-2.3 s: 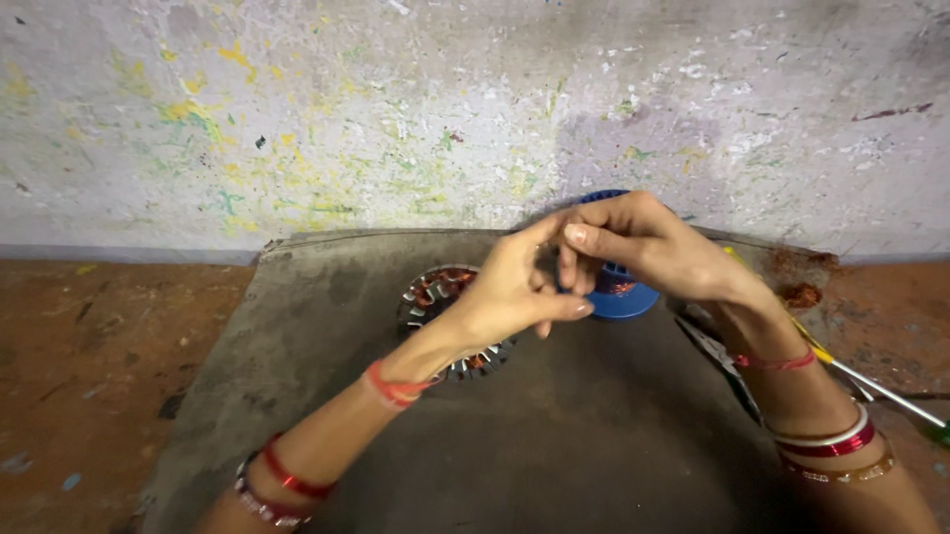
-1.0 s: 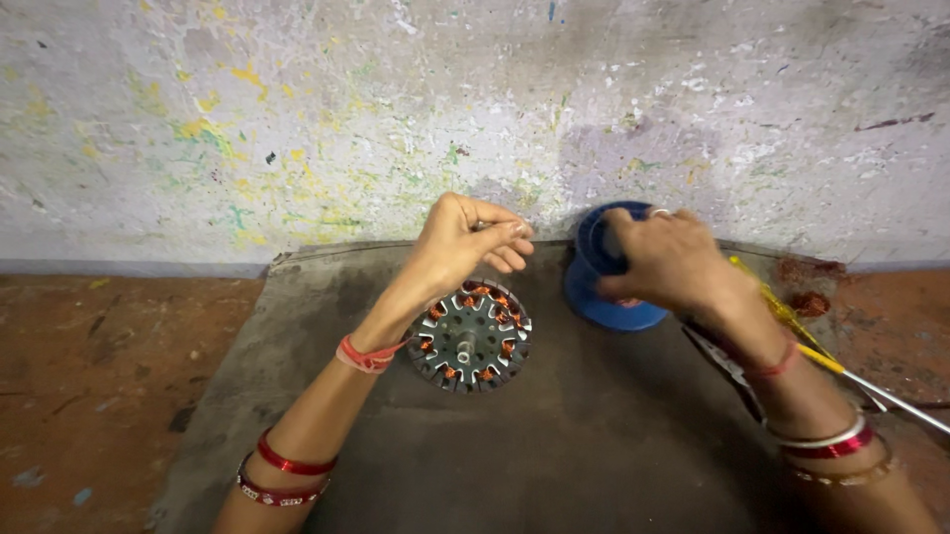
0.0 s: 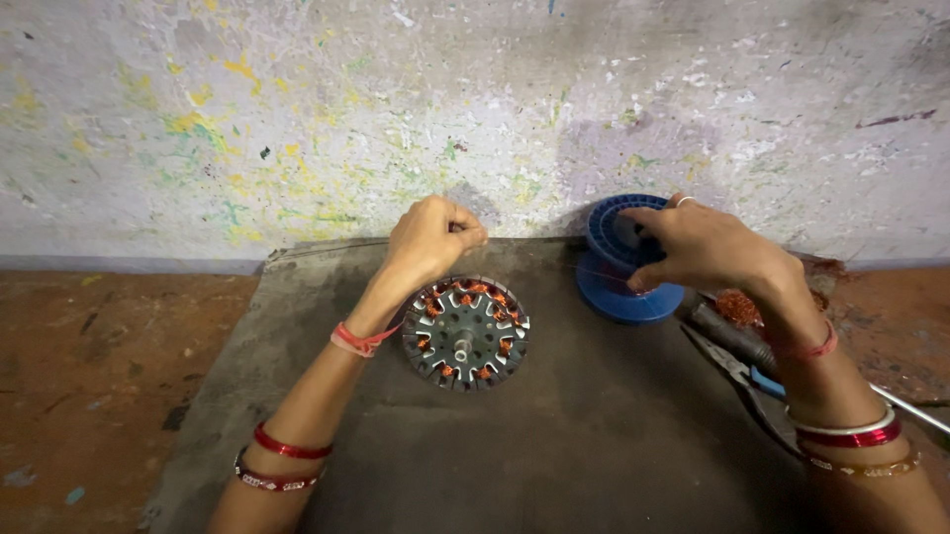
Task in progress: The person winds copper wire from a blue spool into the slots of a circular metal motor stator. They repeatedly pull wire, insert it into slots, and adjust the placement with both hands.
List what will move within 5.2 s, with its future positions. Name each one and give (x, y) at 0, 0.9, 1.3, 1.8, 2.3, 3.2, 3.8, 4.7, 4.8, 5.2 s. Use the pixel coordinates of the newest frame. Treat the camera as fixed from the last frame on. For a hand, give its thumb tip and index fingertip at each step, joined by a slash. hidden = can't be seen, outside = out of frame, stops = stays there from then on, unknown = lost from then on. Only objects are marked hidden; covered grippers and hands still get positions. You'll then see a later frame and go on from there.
blue spool of copper wire: (631, 261) (613, 273) (629, 266) (629, 270) (625, 272) (625, 261) (627, 261) (641, 262) (639, 261) (646, 258)
thin copper wire strand: hidden hidden hidden (560, 261) (556, 263) (550, 266) (560, 284) (554, 285) (554, 286) (545, 298)
left hand: (484, 235)/(482, 239) (487, 198)/(498, 197) (495, 202)/(504, 219) (485, 214)/(482, 241) (504, 241)/(507, 241) (522, 262)/(524, 247) (526, 292)/(529, 271) (493, 326)/(523, 286) (491, 323)/(523, 281) (504, 329)/(512, 303)
right hand: (632, 291)/(624, 211) (606, 296)/(620, 218) (636, 301)/(634, 214) (661, 311)/(625, 228) (641, 312)/(611, 216) (640, 299)/(622, 211) (616, 289)/(616, 204) (634, 296)/(628, 206) (646, 298)/(624, 209) (541, 286)/(520, 250)

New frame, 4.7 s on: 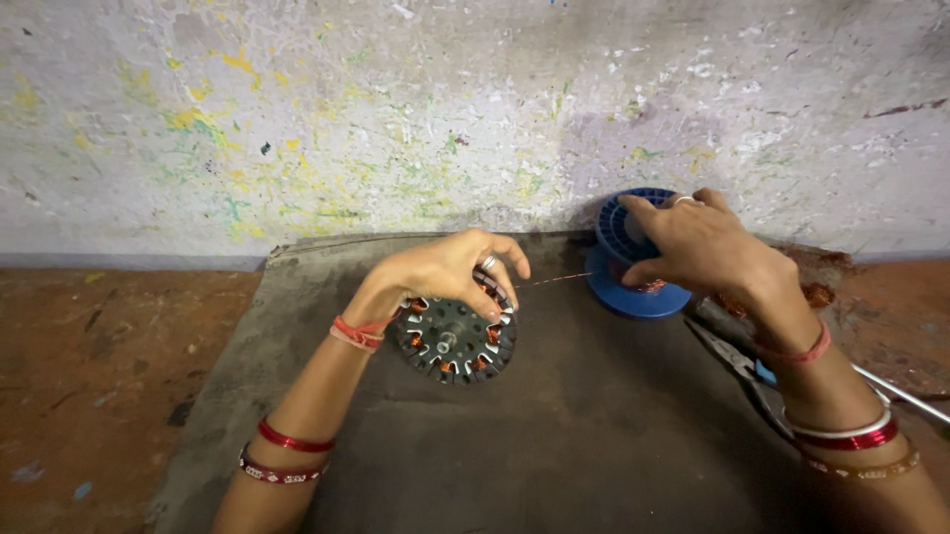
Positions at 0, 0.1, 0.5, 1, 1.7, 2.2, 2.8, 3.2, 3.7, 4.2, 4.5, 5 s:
circular metal motor stator: (454, 326) (456, 327) (466, 329) (473, 327) (487, 333) (472, 329) (475, 329) (480, 331) (471, 330) stops
thin copper wire strand: (555, 279) (555, 280) (546, 292) (536, 305) (550, 299) (545, 304) (544, 302) (551, 299) (540, 304) (542, 300) (546, 304) (535, 315)
left hand: (494, 321)/(524, 280) (492, 317)/(524, 275) (505, 324)/(513, 297) (513, 330)/(508, 299) (529, 351)/(530, 313) (513, 333)/(515, 302) (515, 335)/(523, 305) (521, 342)/(527, 309) (507, 340)/(524, 304) (514, 341)/(524, 307) (516, 344)/(524, 307) (510, 336)/(518, 304)
right hand: (636, 289)/(630, 198) (648, 292)/(626, 201) (542, 280)/(521, 244) (543, 304)/(540, 312) (556, 294)/(549, 309) (558, 286)/(553, 309) (555, 301)/(554, 300) (570, 287)/(557, 291) (554, 311)/(550, 303) (555, 298)/(552, 300) (558, 294)/(553, 303) (545, 314)/(544, 317)

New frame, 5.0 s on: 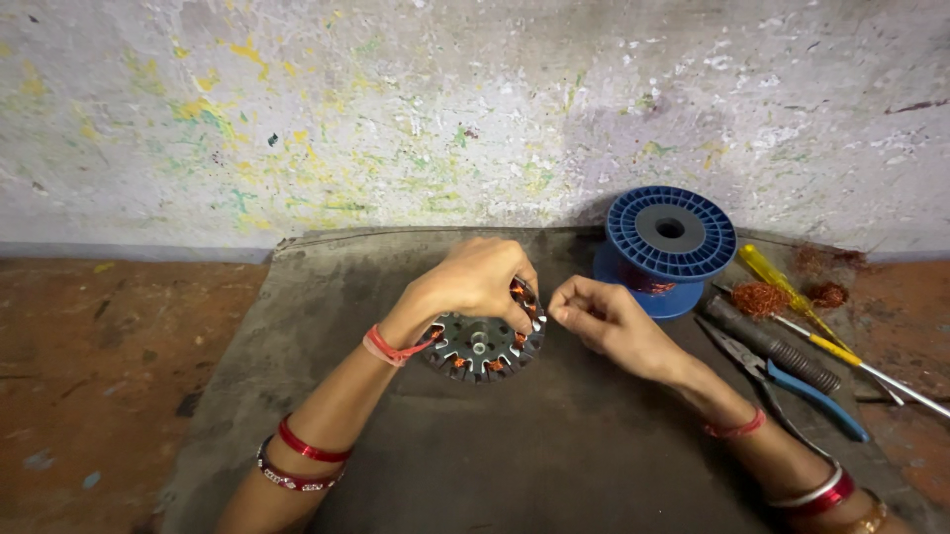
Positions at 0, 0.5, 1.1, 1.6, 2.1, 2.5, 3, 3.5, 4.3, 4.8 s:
blue spool of copper wire: (663, 251) (663, 251) (663, 251) (663, 251) (663, 251) (657, 251) (663, 250) (639, 267) (620, 255) (631, 258)
thin copper wire strand: (546, 311) (552, 309) (560, 291) (585, 318) (515, 270) (467, 237) hidden hidden hidden hidden
left hand: (520, 333)/(529, 300) (521, 332)/(528, 303) (544, 293)/(548, 296) (573, 354)/(583, 350) (482, 147)/(509, 140) (454, 153)/(479, 156) (447, 171)/(465, 165) (470, 182)/(492, 177) (496, 202)/(513, 204) (510, 216)/(521, 223)
right hand: (557, 310)/(555, 314) (565, 309)/(569, 298) (574, 292)/(585, 285) (593, 298)/(598, 253) (691, 216)/(700, 197) (623, 259)/(658, 217) (614, 267)/(648, 218) (624, 274)/(649, 206) (648, 282)/(621, 211) (653, 289)/(634, 201)

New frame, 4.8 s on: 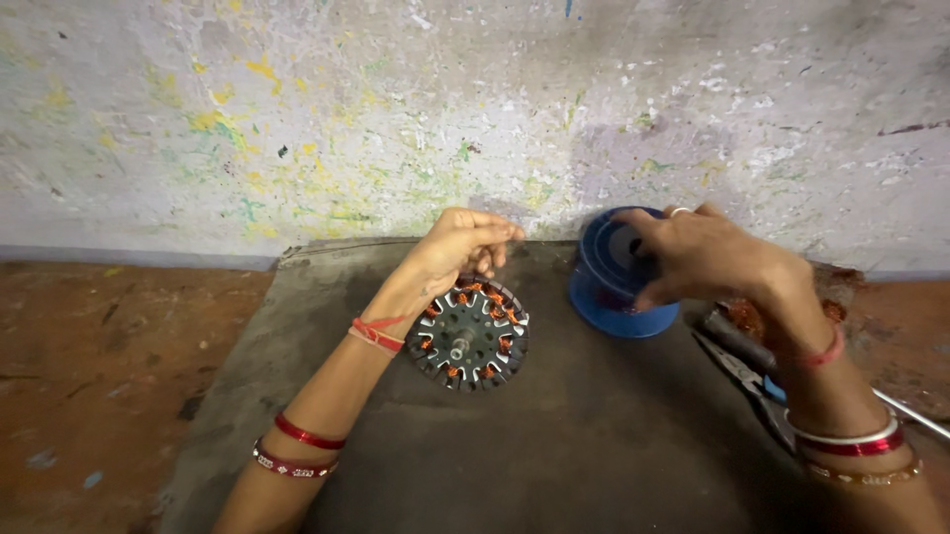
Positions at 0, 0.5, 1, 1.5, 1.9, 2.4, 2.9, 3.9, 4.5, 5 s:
blue spool of copper wire: (626, 273) (632, 268) (628, 267) (628, 266) (631, 264) (635, 264) (638, 264) (648, 261) stops
thin copper wire strand: hidden hidden hidden (564, 286) (561, 299) (560, 299) (560, 292) (530, 321) (555, 294) (526, 322)
left hand: (509, 230)/(520, 237) (515, 238)/(517, 230) (533, 272)/(538, 261) (534, 291)/(537, 267) (534, 309)/(536, 303) (532, 316)/(535, 305) (523, 328)/(549, 287) (512, 339)/(495, 312) (509, 334)/(522, 314) (507, 331)/(507, 312)
right hand: (648, 303)/(630, 217) (628, 300)/(625, 205) (647, 309)/(622, 216) (658, 304)/(622, 226) (634, 304)/(626, 215) (637, 306)/(627, 217) (675, 301)/(628, 229) (535, 322)/(534, 314) (582, 273)/(581, 261) (535, 327)/(530, 310)

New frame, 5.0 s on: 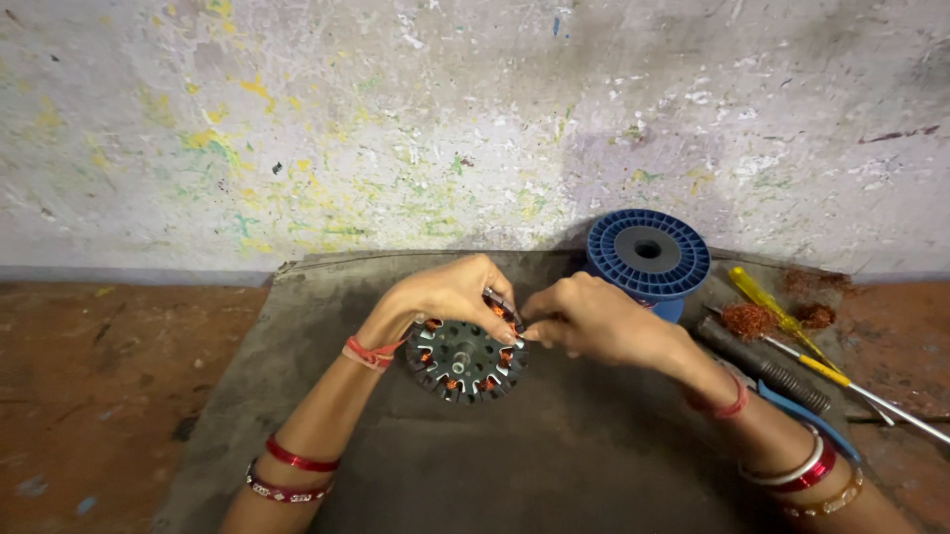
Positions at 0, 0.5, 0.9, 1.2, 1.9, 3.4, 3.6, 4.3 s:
blue spool of copper wire: (643, 267) (643, 267) (643, 267) (643, 267) (635, 273) (631, 275) (626, 275) (619, 276)
thin copper wire strand: (524, 334) (516, 304) (549, 318) (545, 284) hidden hidden hidden hidden
left hand: (505, 342)/(505, 324) (505, 344)/(502, 326) (505, 346)/(512, 326) (501, 348)/(510, 326) (525, 335)/(530, 335) (563, 432)/(576, 425) (559, 427)/(575, 417) (565, 420)/(587, 391)
right hand: (533, 338)/(528, 322) (524, 306)/(523, 305) (584, 300)/(581, 297) (583, 255)/(589, 249) (603, 267)/(623, 238) (635, 310)/(621, 242) (650, 319)/(604, 244) (625, 312)/(601, 254)

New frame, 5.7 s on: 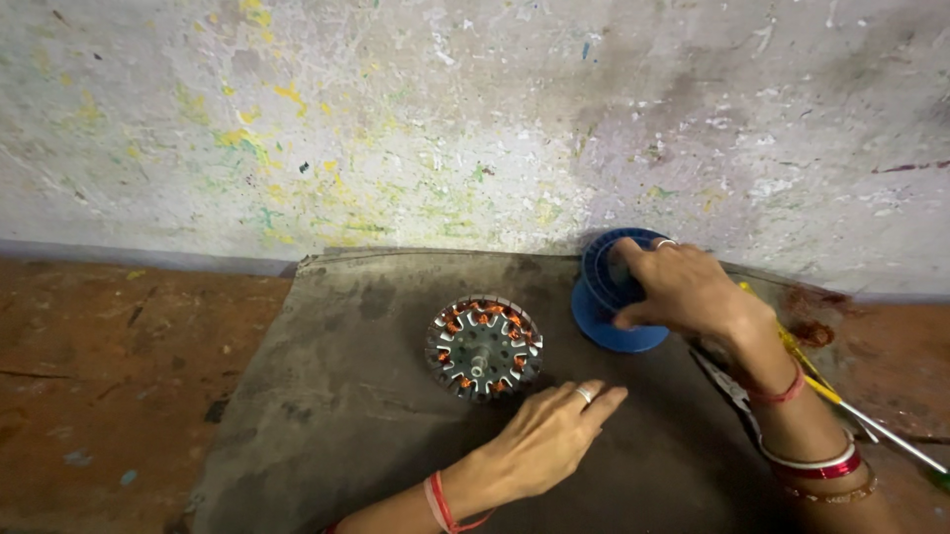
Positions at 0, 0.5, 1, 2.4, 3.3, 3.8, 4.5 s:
circular metal motor stator: (484, 349) (484, 349) (484, 349) (494, 353) (511, 359) (506, 358) (500, 356)
thin copper wire strand: hidden hidden (588, 359) hidden (557, 344) (565, 351) (551, 345)
left hand: (583, 426)/(616, 385) (574, 423)/(606, 387) (571, 407)/(590, 366) (525, 324)/(510, 299) (543, 349)/(531, 309) (539, 346)/(524, 308) (533, 336)/(514, 308)
right hand: (622, 324)/(625, 258) (619, 319)/(614, 243) (625, 317)/(614, 236) (548, 344)/(534, 307) (564, 354)/(562, 338) (580, 344)/(580, 353) (562, 359)/(560, 338)

